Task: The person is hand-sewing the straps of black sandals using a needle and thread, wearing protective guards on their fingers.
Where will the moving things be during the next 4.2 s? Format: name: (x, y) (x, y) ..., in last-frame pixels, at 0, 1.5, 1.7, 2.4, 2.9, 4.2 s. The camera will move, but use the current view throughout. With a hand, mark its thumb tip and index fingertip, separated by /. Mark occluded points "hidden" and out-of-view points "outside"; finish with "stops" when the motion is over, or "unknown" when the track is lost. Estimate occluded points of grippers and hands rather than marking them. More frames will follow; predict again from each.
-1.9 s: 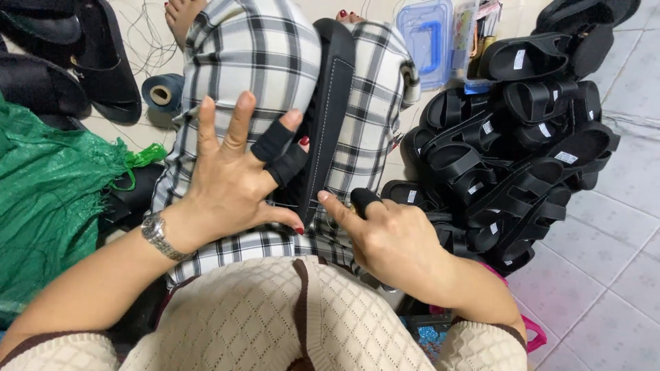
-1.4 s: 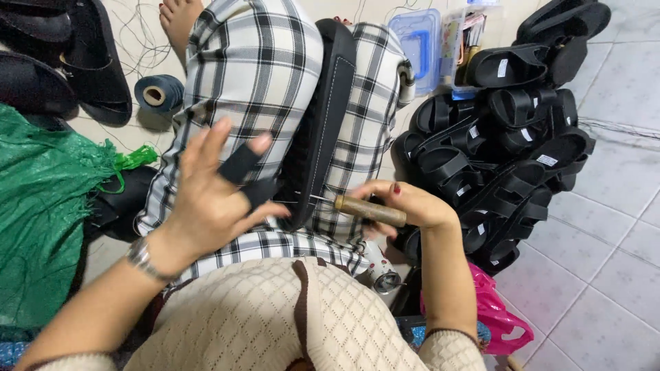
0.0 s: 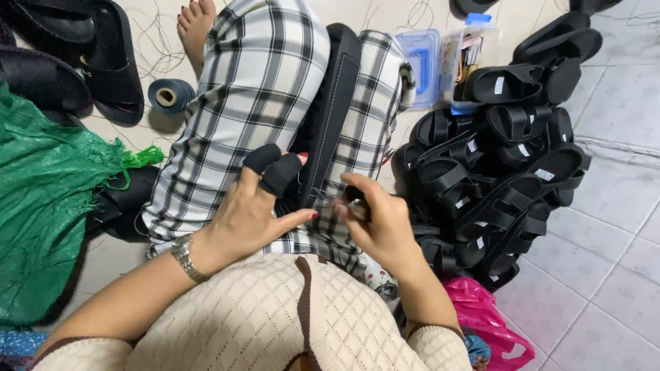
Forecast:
wooden-handled sewing awl: (358, 209) (378, 175) (332, 164) (334, 182) (335, 192) (337, 193)
length of dark sewing thread: (322, 198) (316, 192) (306, 160) (355, 172) (282, 189) (290, 193)
left hand: (310, 218)/(296, 159) (273, 237)/(243, 247) (305, 229)/(264, 218) unknown
right hand: (340, 214)/(350, 182) (353, 160)/(354, 167) (300, 162)/(345, 114) (432, 173)/(439, 156) (354, 205)/(331, 185) (344, 203)/(326, 184)

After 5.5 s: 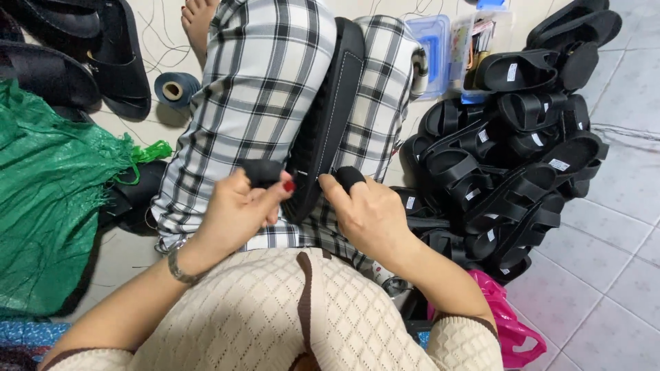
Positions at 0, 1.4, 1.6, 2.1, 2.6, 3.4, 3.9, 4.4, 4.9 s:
wooden-handled sewing awl: (328, 181) (363, 197) (368, 193) (525, 181) (394, 177) (359, 179) (364, 182) (349, 180) (333, 177)
length of dark sewing thread: (299, 175) (325, 183) (334, 183) (321, 182) (327, 185) (296, 172) (300, 175) (303, 173) (305, 171)
left hand: (286, 185)/(288, 173) (317, 218)/(302, 155) (320, 212)/(308, 153) (110, 126)/(82, 120) (290, 204)/(282, 182) (256, 171)/(235, 80) (310, 216)/(330, 110) (300, 212)/(322, 116) (297, 190)/(303, 174)
right hand: (341, 192)/(327, 180) (341, 190)/(344, 173) (369, 187)/(360, 184) (505, 166)/(506, 150) (371, 183)/(366, 192) (359, 192)/(339, 170) (364, 198)/(336, 168) (346, 191)/(322, 165) (341, 186)/(341, 178)

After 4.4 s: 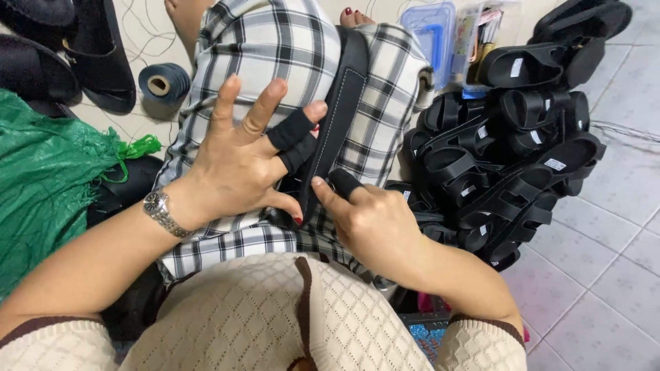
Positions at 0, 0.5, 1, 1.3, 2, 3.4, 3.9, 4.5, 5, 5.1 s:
wooden-handled sewing awl: (347, 195) (330, 192) (331, 193) (350, 199) (391, 213) (384, 218) (373, 181) (330, 196) (379, 214) (359, 205)
black sandal with white stitching: (333, 122) (327, 136) (327, 136) (330, 128) (334, 132) (328, 150) stops
length of dark sewing thread: (298, 190) (301, 188) (302, 185) (313, 189) (339, 197) (329, 203) (316, 193) (297, 196) (302, 207) (291, 204)
left hand: (295, 224)/(319, 128) (292, 208)/(298, 190) (291, 203)/(295, 187) (314, 220)/(298, 198) (319, 222)/(301, 166) (292, 241)/(308, 234) (287, 229)/(254, 240) (302, 245)/(262, 231) (134, 114)/(92, 50) (235, 197)/(206, 121)
right hand: (343, 205)/(319, 179) (339, 202)/(338, 195) (347, 204)/(331, 192) (353, 216)/(332, 199) (389, 209)/(377, 194) (358, 225)/(355, 226) (349, 164)/(353, 153) (302, 194)/(334, 141) (383, 210)/(375, 187) (354, 214)/(339, 194)

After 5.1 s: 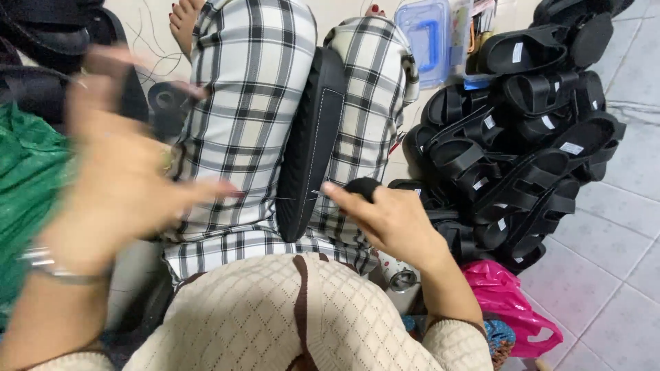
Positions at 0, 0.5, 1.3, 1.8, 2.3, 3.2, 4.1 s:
wooden-handled sewing awl: (353, 198) (352, 194) (325, 191) (343, 200) (363, 210) (512, 194) (365, 193)
length of dark sewing thread: (284, 198) (286, 199) (285, 203) (297, 198) (308, 193) (316, 194) (311, 205)
left hand: (228, 192)/(199, 123) (295, 235)/(308, 128) (271, 215)/(260, 206) (307, 221)/(288, 202) (304, 229)/(288, 176) (130, 157)/(119, 126) (274, 242)/(239, 254)
right hand: (350, 208)/(331, 187) (357, 207)/(322, 186) (343, 197)/(332, 188) (332, 209)/(319, 192) (330, 215)/(328, 208) (497, 172)/(501, 155) (341, 177)/(340, 182)

